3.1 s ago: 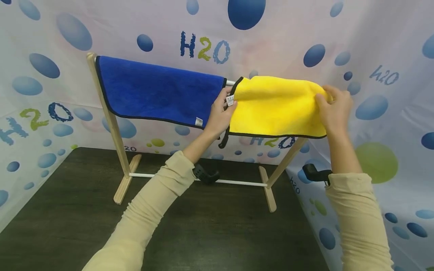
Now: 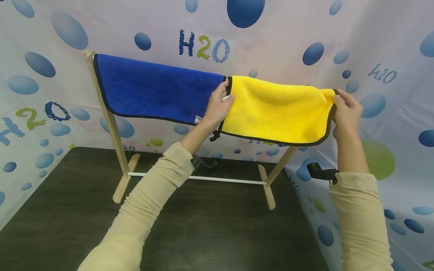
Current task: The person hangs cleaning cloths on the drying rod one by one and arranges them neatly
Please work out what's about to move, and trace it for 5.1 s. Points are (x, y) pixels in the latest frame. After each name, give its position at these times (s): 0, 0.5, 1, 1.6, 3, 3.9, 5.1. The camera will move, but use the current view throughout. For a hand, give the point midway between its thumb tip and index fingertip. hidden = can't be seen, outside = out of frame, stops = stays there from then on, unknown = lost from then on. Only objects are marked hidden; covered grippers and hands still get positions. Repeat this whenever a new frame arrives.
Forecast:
left hand: (233, 86) (230, 85) (230, 86) (229, 87) (226, 88) (220, 117) unknown
right hand: (332, 92) (330, 99) (328, 92) (332, 92) (332, 92) (323, 107) unknown

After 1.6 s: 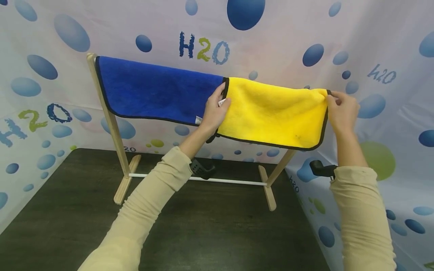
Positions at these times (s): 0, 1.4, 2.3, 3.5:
left hand: (229, 88) (226, 89) (221, 118) unknown
right hand: (332, 92) (332, 93) (323, 108) unknown

